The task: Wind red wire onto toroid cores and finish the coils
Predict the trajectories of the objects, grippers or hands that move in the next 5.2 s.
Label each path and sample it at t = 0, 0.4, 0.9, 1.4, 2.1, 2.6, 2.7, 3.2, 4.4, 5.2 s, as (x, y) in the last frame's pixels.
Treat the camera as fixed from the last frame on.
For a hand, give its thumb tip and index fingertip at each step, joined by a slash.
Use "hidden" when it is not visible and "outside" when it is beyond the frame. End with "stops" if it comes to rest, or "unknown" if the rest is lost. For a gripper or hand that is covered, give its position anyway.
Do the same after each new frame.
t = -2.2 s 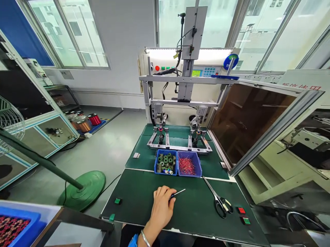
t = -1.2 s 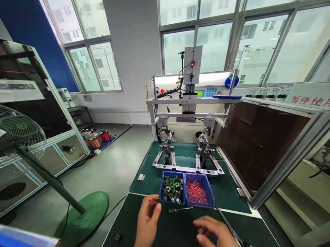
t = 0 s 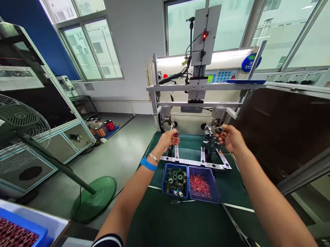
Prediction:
red-wire wound core: (175, 135) (172, 210) (176, 227) stops
copper-wire wound core: (219, 130) (189, 235) (186, 241) stops
bare green core: hidden hidden hidden (167, 168) (163, 165) (166, 167) (167, 168) (169, 171) (170, 141) (171, 141)
bare green core: hidden hidden hidden (175, 173) (218, 135) (214, 143) (213, 142) (213, 144) (211, 144) (210, 145)
white and blue cap: hidden (170, 210) (176, 225) stops
left hand: (175, 129)/(178, 133) (178, 218)/(177, 208) (164, 178)/(171, 175) (169, 166)/(168, 166) (166, 165)/(165, 160) (170, 170)/(168, 163) (171, 171)/(169, 163) (173, 173)/(173, 167) (172, 142)/(170, 141) (175, 169)/(175, 169)
right hand: (221, 125)/(215, 131) outside/(181, 235) (182, 180)/(177, 181) (176, 179)/(174, 174) (214, 133)/(216, 132) (210, 142)/(212, 142) (210, 143)/(212, 143) (210, 147)/(211, 145) (211, 145)/(213, 142) (185, 192)/(184, 192)

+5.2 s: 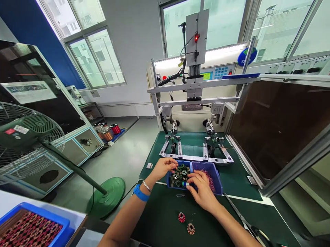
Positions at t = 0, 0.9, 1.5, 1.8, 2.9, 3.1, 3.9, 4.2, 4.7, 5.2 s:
copper-wire wound core: (191, 229) (191, 229) (191, 229) (191, 229) (191, 229) (191, 229) outside outside outside (163, 227)
white and blue cap: (191, 227) (191, 227) (191, 227) (191, 227) (191, 227) (191, 227) outside outside outside (181, 184)
white and blue cap: (187, 184) (211, 151) (214, 136) (214, 139) hidden hidden hidden hidden hidden hidden
white and blue cap: (176, 167) (172, 136) (172, 136) (173, 136) hidden hidden hidden hidden hidden hidden
left hand: (178, 164)/(178, 165) (173, 134)/(172, 132) unknown
right hand: (189, 185)/(188, 185) (210, 149)/(209, 149) (212, 137)/(214, 137) (212, 141)/(214, 140) outside (217, 237)/(219, 225) outside outside outside (183, 186)/(182, 184)

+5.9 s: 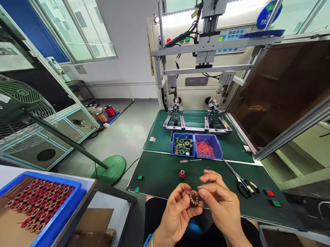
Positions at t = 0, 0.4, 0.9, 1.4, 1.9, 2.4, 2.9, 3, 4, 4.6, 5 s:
copper-wire wound core: (193, 199) (193, 202) (196, 206) (193, 200) (195, 202) (196, 205) (199, 204) (202, 203) (210, 208) (214, 199) (209, 161)
left hand: (190, 195)/(190, 189) (187, 196)/(192, 193) (194, 204)/(194, 194) (189, 197)/(193, 192) (192, 202)/(195, 194) (194, 205)/(198, 199) (198, 194)/(208, 195) (204, 199)/(209, 202) (214, 210)/(219, 220) (220, 197)/(221, 211) (209, 157)/(208, 163)
right hand: (199, 188)/(197, 192) (200, 203)/(192, 194) (201, 200)/(197, 204) (201, 206)/(199, 207) (201, 207)/(200, 210) (203, 204)/(197, 203) (202, 195)/(199, 201) (204, 193)/(201, 199) (209, 198)/(208, 206) (217, 193)/(213, 194) (246, 181)/(241, 179)

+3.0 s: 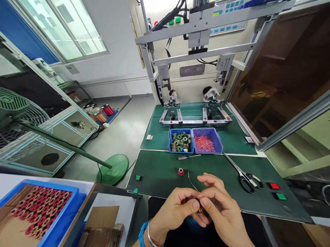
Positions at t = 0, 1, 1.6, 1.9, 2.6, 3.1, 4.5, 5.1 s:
black-handled scissors: (245, 176) (245, 176) (245, 176) (240, 172) (232, 160) (225, 149) (248, 171) (248, 175)
copper-wire wound core: (200, 207) (209, 213) (212, 202) (205, 163) (204, 146) (205, 144) hidden (153, 166)
white and blue cap: (180, 170) (180, 170) (180, 170) (180, 170) (180, 170) (180, 170) (180, 170) (185, 176)
left hand: (201, 203)/(208, 204) (213, 215)/(219, 224) (220, 199)/(221, 213) (206, 156)/(206, 162) (211, 140)/(208, 146) (214, 142)/(210, 144) (160, 155)/(161, 157) (170, 173)/(170, 166)
right hand: (201, 196)/(198, 201) (207, 201)/(207, 209) (216, 193)/(212, 195) (249, 175)/(243, 172) unknown

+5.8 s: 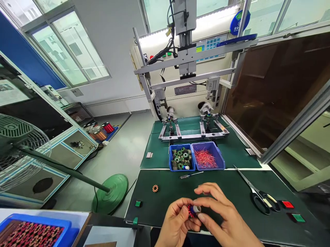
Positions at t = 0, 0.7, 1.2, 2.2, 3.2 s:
red-wire wound core: (191, 211) (171, 193) (187, 205) (190, 210) (195, 212)
white and blue cap: (196, 209) (185, 168) hidden hidden hidden
left hand: (188, 207)/(193, 203) (167, 191)/(171, 187) (184, 201)/(187, 197) (187, 209)/(189, 200) (190, 206)/(194, 202)
right hand: (202, 209)/(194, 206) (185, 178)/(182, 174) (194, 197)/(190, 195) (197, 216)/(193, 206) (202, 214)/(200, 219)

